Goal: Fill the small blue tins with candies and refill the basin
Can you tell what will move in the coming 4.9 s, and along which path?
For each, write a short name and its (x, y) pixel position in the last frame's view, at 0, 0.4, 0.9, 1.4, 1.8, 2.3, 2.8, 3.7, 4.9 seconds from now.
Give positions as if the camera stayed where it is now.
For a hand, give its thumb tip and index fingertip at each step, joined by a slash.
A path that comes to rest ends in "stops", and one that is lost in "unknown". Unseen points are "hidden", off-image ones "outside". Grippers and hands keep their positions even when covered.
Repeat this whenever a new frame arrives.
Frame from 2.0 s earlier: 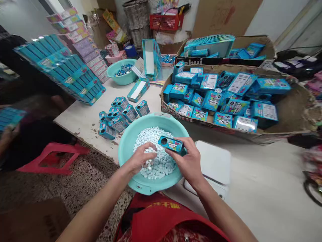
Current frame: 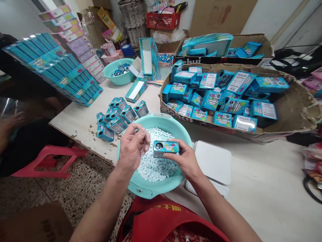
small blue candy tin: (166, 148) (167, 147) (208, 154) (218, 155) stops
handful of white candies: hidden hidden hidden (159, 158) (153, 144) (198, 141) hidden hidden hidden
left hand: (147, 128)/(144, 132) (162, 140)/(159, 146) (164, 151)/(163, 150) (164, 164)/(162, 164) (156, 138)/(156, 142) (206, 117)/(199, 134) (243, 123)/(223, 136) (244, 126)/(227, 136) (173, 157)/(174, 154)
right hand: (164, 153)/(168, 142) (162, 154)/(166, 143) (207, 162)/(214, 146) (233, 159)/(245, 149) (256, 169)/(263, 164) (258, 174)/(263, 170) (262, 177)/(263, 175) (258, 176)/(258, 173) (258, 174)/(258, 168)

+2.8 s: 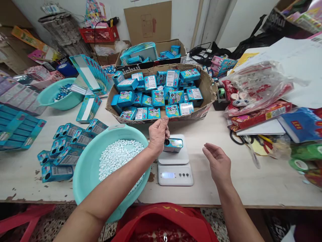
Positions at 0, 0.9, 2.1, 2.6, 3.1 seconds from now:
left hand: (167, 115)/(165, 129) (169, 117)/(167, 128) (139, 165)/(141, 161) (136, 156)/(137, 156) (162, 138)/(170, 138)
right hand: (203, 148)/(206, 144) (202, 148)/(204, 145) (196, 147)/(197, 143) (175, 144)/(174, 143) (186, 142)/(184, 138)

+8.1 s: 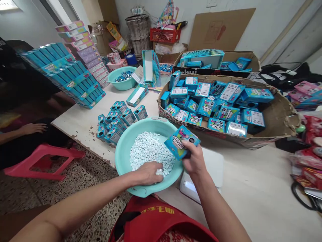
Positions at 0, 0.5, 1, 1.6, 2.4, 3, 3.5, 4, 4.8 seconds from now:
small blue candy tin: (182, 143) (164, 149) (169, 160) (158, 153) (157, 151) (160, 150) (169, 142) (166, 145) (158, 155)
handful of white candies: hidden (141, 159) (140, 147) (146, 144) (149, 144) (152, 144) hidden hidden hidden
handful of white candies: hidden hidden hidden hidden hidden hidden hidden (145, 159) (146, 144)
left hand: (161, 176)/(162, 172) (149, 148)/(149, 147) (137, 136)/(141, 138) (145, 130)/(144, 134) (149, 128)/(150, 137) (151, 131)/(151, 136) (169, 173)/(170, 165) (150, 160)/(149, 160) (147, 129)/(145, 131)
right hand: (184, 139)/(186, 133) (182, 135)/(161, 133) (167, 155)/(169, 144) (152, 157)/(155, 147) (152, 156)/(156, 147) (154, 155)/(157, 146) (164, 143)/(170, 136) (162, 147)/(167, 140) (153, 157)/(156, 148)

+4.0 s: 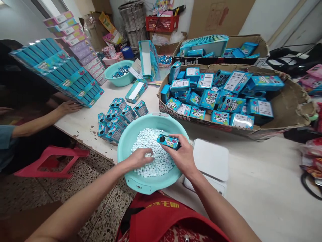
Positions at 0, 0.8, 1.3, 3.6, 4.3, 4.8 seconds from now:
small blue candy tin: (169, 142) (161, 152) (162, 147) hidden (217, 152) (217, 152)
small blue candy tin: hidden hidden hidden hidden (288, 81) (273, 193)
handful of white candies: (148, 156) (148, 142) (152, 142) hidden hidden hidden
handful of white candies: hidden hidden hidden (164, 164) (150, 146) (149, 146)
left hand: (154, 157)/(152, 157) (148, 126)/(146, 128) (153, 126)/(149, 126) (175, 157)/(172, 157) (152, 137)/(155, 137) (151, 138)/(152, 137)
right hand: (164, 144)/(169, 136) (156, 155)/(158, 145) (157, 153)/(160, 143) (195, 127)/(196, 119) (269, 93)/(293, 80) (259, 189)/(294, 197)

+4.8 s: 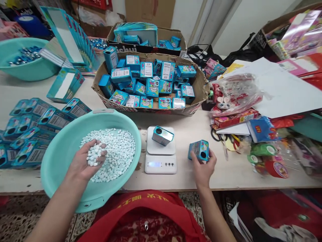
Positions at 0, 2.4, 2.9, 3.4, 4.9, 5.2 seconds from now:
small blue candy tin: (199, 151) hidden hidden (113, 143) (115, 143) (117, 139)
handful of white candies: (95, 154) hidden hidden (94, 138) hidden hidden

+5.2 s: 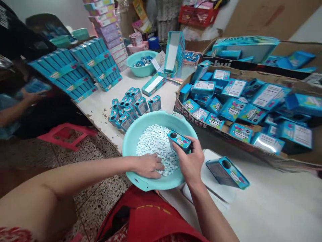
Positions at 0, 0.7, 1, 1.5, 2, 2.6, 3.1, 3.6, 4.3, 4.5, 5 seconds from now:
small blue candy tin: (226, 172) (226, 172) (226, 172) (226, 172) (226, 172) (226, 172) (226, 172) (226, 172) (226, 172) (226, 172) (211, 174)
small blue candy tin: (180, 142) (163, 155) (165, 152) (168, 150) (170, 152) (168, 153) hidden hidden (302, 236) outside outside
handful of white candies: hidden (149, 141) (154, 139) (159, 140) (164, 146) hidden hidden hidden hidden hidden hidden
left hand: (162, 177)/(163, 171) (151, 126)/(150, 131) (158, 124)/(154, 130) (167, 126)/(162, 128) (172, 127)/(167, 131) (170, 127)/(165, 129) (150, 127)/(152, 138) (155, 128)/(157, 133) (167, 133)/(168, 140) (170, 131)/(171, 139) (231, 136)/(215, 150)
right hand: (176, 142)/(184, 137) (159, 157)/(163, 150) (160, 156)/(165, 148) (162, 153)/(167, 146) (163, 154)/(168, 147) (164, 157)/(169, 150) unknown

